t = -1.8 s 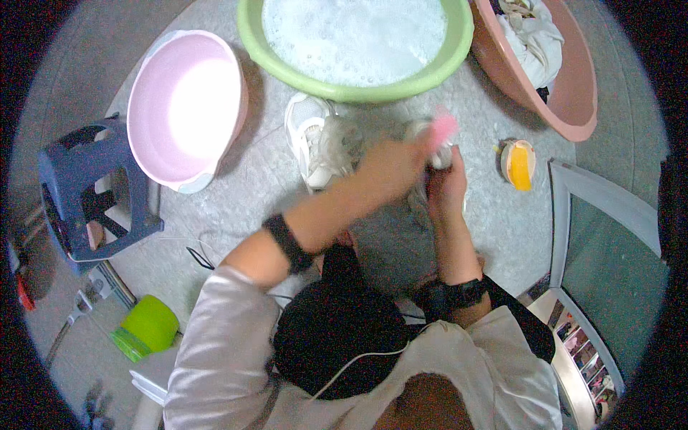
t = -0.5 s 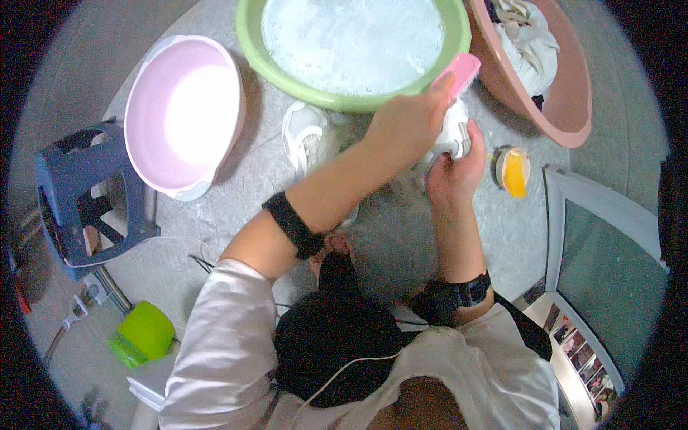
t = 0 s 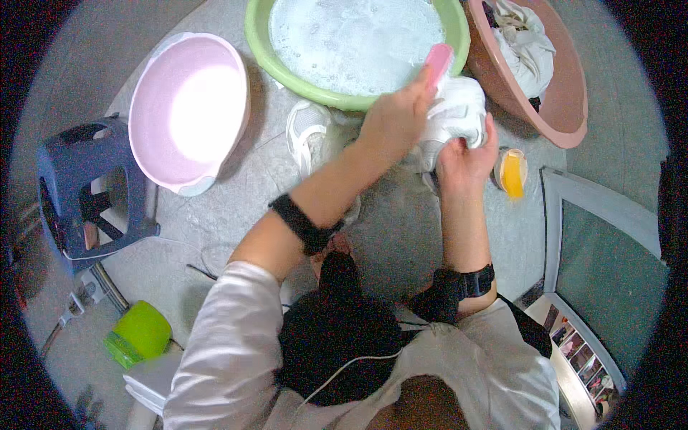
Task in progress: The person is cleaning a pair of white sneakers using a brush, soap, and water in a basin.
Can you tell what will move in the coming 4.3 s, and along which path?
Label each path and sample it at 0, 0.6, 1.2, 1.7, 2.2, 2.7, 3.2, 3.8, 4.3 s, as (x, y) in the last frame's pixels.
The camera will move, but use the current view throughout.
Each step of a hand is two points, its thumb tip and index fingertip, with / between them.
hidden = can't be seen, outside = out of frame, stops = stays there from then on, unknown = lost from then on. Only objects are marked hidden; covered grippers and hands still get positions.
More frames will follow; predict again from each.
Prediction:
pink scrub brush: (434, 69) (442, 121) (419, 108) (468, 77) (452, 77) (425, 128) (380, 117) (401, 127) (358, 138)
white sneaker: (447, 123) (420, 132) (427, 151) (423, 157) (429, 152) (461, 137) (487, 137) (470, 148) (402, 145)
left hand: (429, 106)/(429, 76) (435, 138)/(436, 105) (416, 121)/(419, 98) (442, 87)/(444, 72) (434, 94)/(436, 76) (410, 153)/(417, 128) (365, 142)/(370, 108) (388, 142)/(393, 119) (346, 163)/(352, 130)
right hand: (488, 117)/(472, 97) (488, 117)/(469, 96) (470, 108)/(451, 96) (471, 106)/(452, 95) (471, 103)/(448, 95) (516, 119)/(499, 102) (552, 150)/(542, 120) (520, 152)/(499, 124) (369, 145)/(369, 130)

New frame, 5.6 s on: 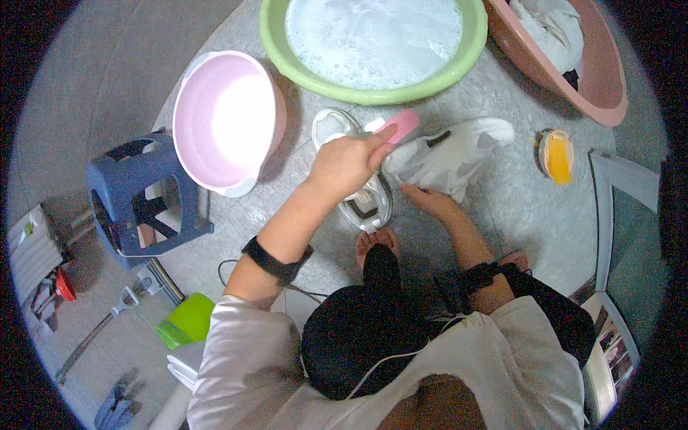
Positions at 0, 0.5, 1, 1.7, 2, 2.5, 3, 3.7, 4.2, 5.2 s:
pink scrub brush: (394, 130) (446, 142) (438, 171) (462, 152) (448, 134) (450, 141) (458, 155) (438, 113) (436, 116) (467, 153)
white sneaker: (446, 156) (479, 136) (477, 136) (488, 133) (478, 142) (481, 139) (464, 129) (457, 143) (457, 141) (450, 132)
left hand: (390, 151)/(393, 129) (435, 165)/(435, 146) (443, 173)/(446, 156) (463, 157)/(464, 145) (446, 147)/(446, 132) (449, 161)/(453, 139) (457, 165)/(459, 144) (434, 129)/(432, 106) (428, 136)/(428, 113) (466, 158)/(467, 145)
right hand: (406, 182)/(413, 181) (464, 151)/(456, 149) (480, 143)/(462, 138) (483, 141)/(469, 137) (467, 145)/(476, 138) (506, 135)/(486, 122) (480, 139)/(455, 131) (462, 140)/(459, 133) (468, 140)/(461, 127) (439, 159)/(440, 147)

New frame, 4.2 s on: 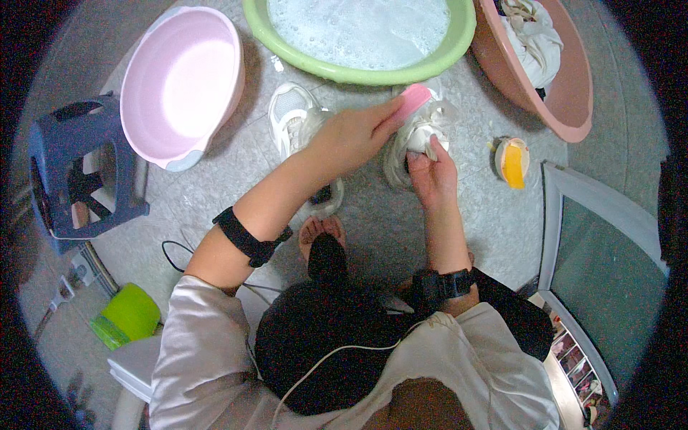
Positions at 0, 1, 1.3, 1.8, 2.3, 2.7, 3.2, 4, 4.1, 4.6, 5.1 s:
pink scrub brush: (407, 104) (429, 145) (432, 93) (384, 104) (415, 103) (418, 134) (386, 107) (387, 126) (391, 119) (396, 134) (423, 126)
white sneaker: (418, 133) (411, 124) (399, 140) (392, 137) (403, 129) (389, 126) (391, 138) (430, 129) (433, 135) (393, 136) (441, 150)
left hand: (398, 121)/(397, 101) (429, 150)/(429, 138) (415, 112)/(419, 90) (373, 127)/(376, 97) (401, 128)/(406, 104) (394, 140)/(394, 128) (369, 126)/(368, 98) (384, 145)/(370, 127) (387, 134)/(371, 117) (393, 149)/(396, 130) (408, 141)/(418, 115)
right hand: (430, 133)/(423, 121) (397, 149)/(399, 138) (416, 159)/(417, 136) (416, 116)/(411, 125) (422, 129)/(411, 130) (417, 138)/(406, 132) (438, 139)/(431, 152) (458, 147)/(477, 136) (461, 150)/(470, 143) (390, 123)/(390, 116) (436, 118)/(435, 102)

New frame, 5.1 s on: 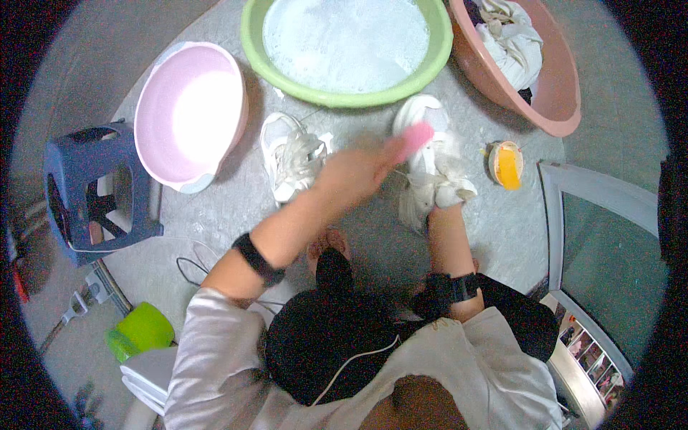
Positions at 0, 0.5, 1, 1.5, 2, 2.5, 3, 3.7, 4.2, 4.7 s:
pink scrub brush: (409, 143) (427, 122) (400, 97) (361, 49) (303, 42) (344, 76) (405, 73) (391, 82) (370, 93) (411, 116)
white sneaker: (432, 163) (443, 148) (439, 152) (448, 126) (443, 135) (445, 139) (444, 132) (431, 123) (439, 128) (428, 132)
left hand: (395, 159)/(404, 133) (393, 130)/(410, 100) (384, 129)/(402, 103) (340, 77)/(343, 51) (281, 60)/(314, 82) (326, 97)/(328, 67) (391, 88)/(397, 60) (381, 118)/(399, 88) (348, 118)/(357, 85) (401, 142)/(408, 114)
right hand: (424, 134)/(423, 119) (437, 117)/(437, 97) (435, 116)/(438, 96) (436, 90)/(442, 68) (410, 119)/(421, 91) (409, 119)/(421, 90) (395, 115)/(405, 84) (381, 117)/(387, 87) (392, 120)/(405, 92) (376, 134)/(388, 102)

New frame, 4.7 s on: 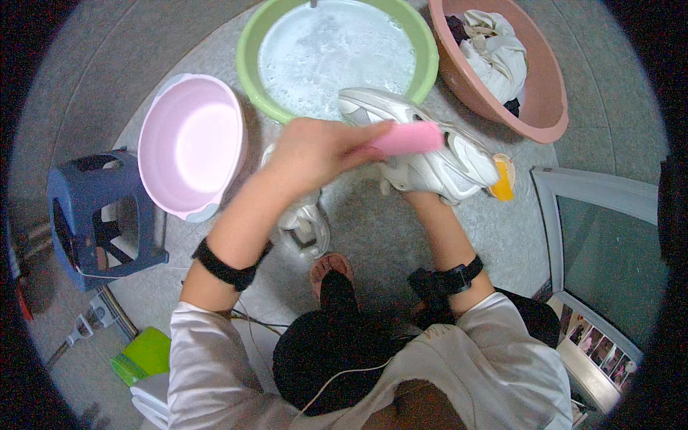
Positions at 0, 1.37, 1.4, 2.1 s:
pink scrub brush: (403, 140) (257, 134) (255, 134) (272, 170)
white sneaker: (421, 150) (323, 57) stops
left hand: (395, 165)/(400, 138) (254, 160)/(247, 148) (254, 161)/(248, 151) (278, 212)/(271, 181)
right hand: (372, 157)/(381, 125) (390, 133)/(388, 101) (389, 135)/(387, 104) (370, 136)/(358, 111)

